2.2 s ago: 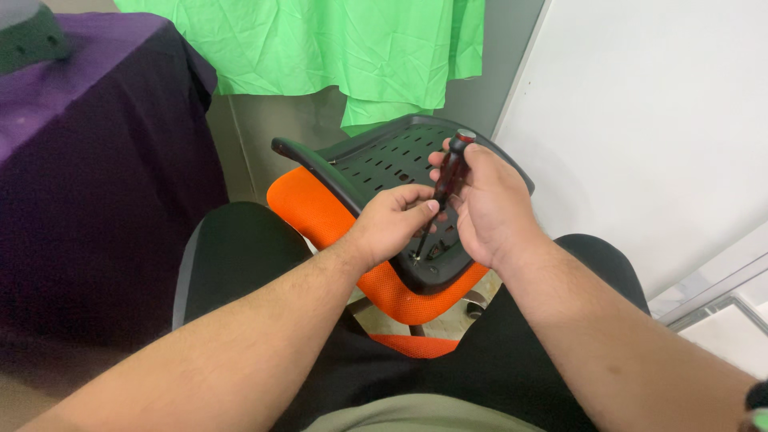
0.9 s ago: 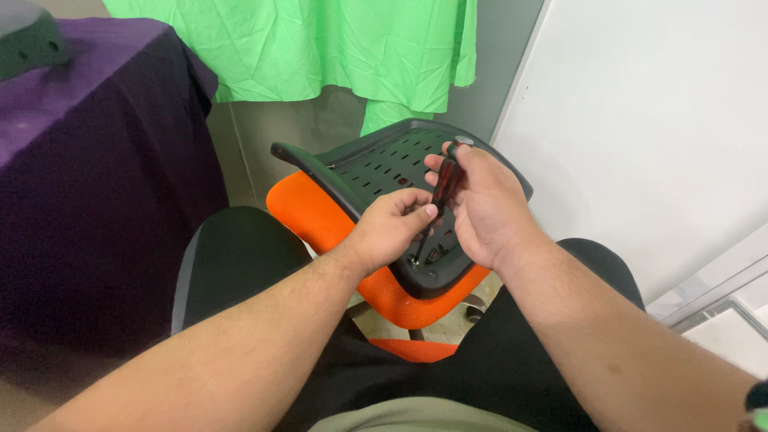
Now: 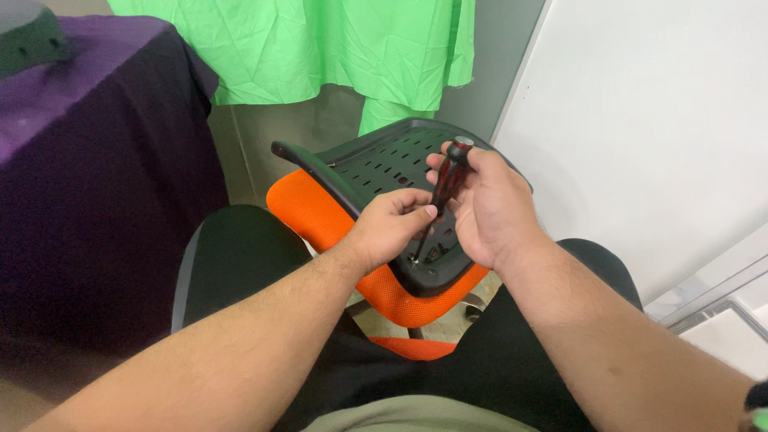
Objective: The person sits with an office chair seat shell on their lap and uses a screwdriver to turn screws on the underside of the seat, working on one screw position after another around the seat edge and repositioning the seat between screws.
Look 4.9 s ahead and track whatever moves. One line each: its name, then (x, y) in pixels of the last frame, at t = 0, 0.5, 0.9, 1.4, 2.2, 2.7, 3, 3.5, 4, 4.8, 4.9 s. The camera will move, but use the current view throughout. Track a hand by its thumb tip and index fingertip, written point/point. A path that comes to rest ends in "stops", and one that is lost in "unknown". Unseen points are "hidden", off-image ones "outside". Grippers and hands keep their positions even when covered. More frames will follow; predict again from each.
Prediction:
right hand: (471, 155)/(451, 152) (472, 154)/(457, 150) (469, 149)/(452, 148) (471, 155)/(454, 145) (466, 158)/(448, 150) (458, 155)/(453, 148) (462, 157)/(449, 145) (454, 156)/(452, 150) (450, 160)/(445, 153) (458, 157)/(448, 155) (458, 156)/(451, 154)

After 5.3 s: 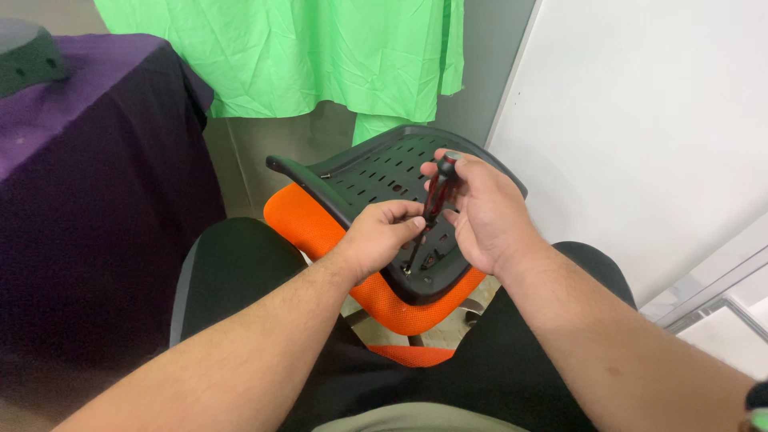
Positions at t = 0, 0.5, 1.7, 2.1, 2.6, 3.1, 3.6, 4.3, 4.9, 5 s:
right hand: (458, 163)/(441, 158) (448, 163)/(441, 152) (443, 165)/(442, 157) (446, 169)/(430, 160) (441, 169)/(436, 156) (439, 168)/(437, 161) (446, 162)/(437, 160) (450, 167)/(436, 155) (451, 167)/(435, 157) (443, 165)/(434, 162)

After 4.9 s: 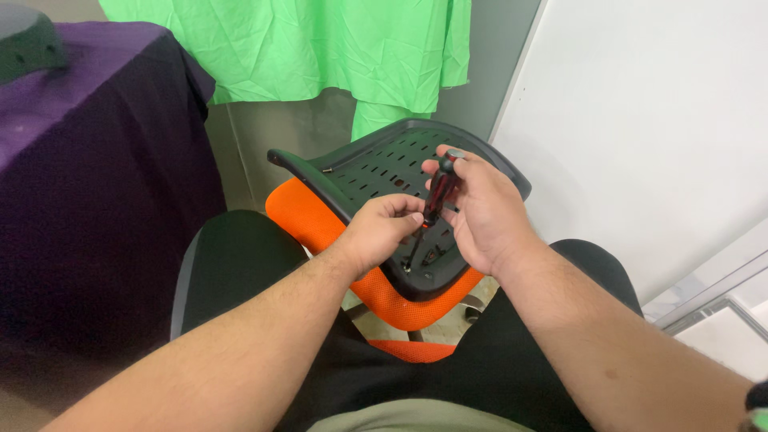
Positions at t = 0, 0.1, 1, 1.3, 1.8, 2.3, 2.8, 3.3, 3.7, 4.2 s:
left hand: (422, 217)/(431, 212) (429, 223)/(429, 209) (432, 228)/(429, 207) stops
right hand: (458, 164)/(441, 153) (449, 162)/(440, 158) (452, 165)/(444, 156) (458, 168)/(445, 155) (455, 168)/(440, 154) (443, 169)/(442, 159) (441, 169)/(440, 158) (446, 169)/(434, 156) (438, 170)/(438, 160) (440, 170)/(441, 159)

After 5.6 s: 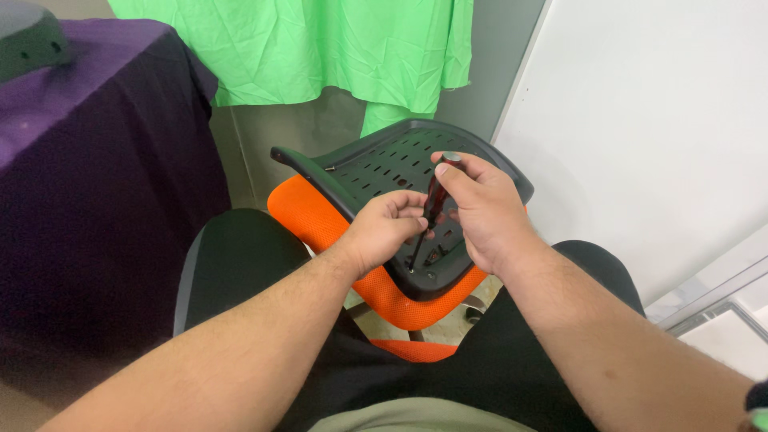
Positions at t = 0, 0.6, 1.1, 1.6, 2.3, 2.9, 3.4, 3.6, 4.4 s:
red and black screwdriver: (433, 206) (429, 206) (429, 207) (424, 209) (428, 203) (395, 188) (411, 210) stops
left hand: (423, 223)/(435, 206) (436, 235)/(418, 215) (392, 199)/(385, 201) (388, 213)/(365, 216) (432, 223)/(442, 207) (414, 201)/(400, 189) (424, 225)/(410, 216) (422, 223)/(408, 213) (424, 222)/(416, 205)
right hand: (441, 167)/(434, 159) (440, 166)/(429, 150) (443, 163)/(428, 144) (429, 171)/(418, 140) (428, 170)/(426, 141) (463, 234)/(455, 227) (452, 267)/(446, 250) (452, 257)/(449, 246) (436, 268)/(442, 271)

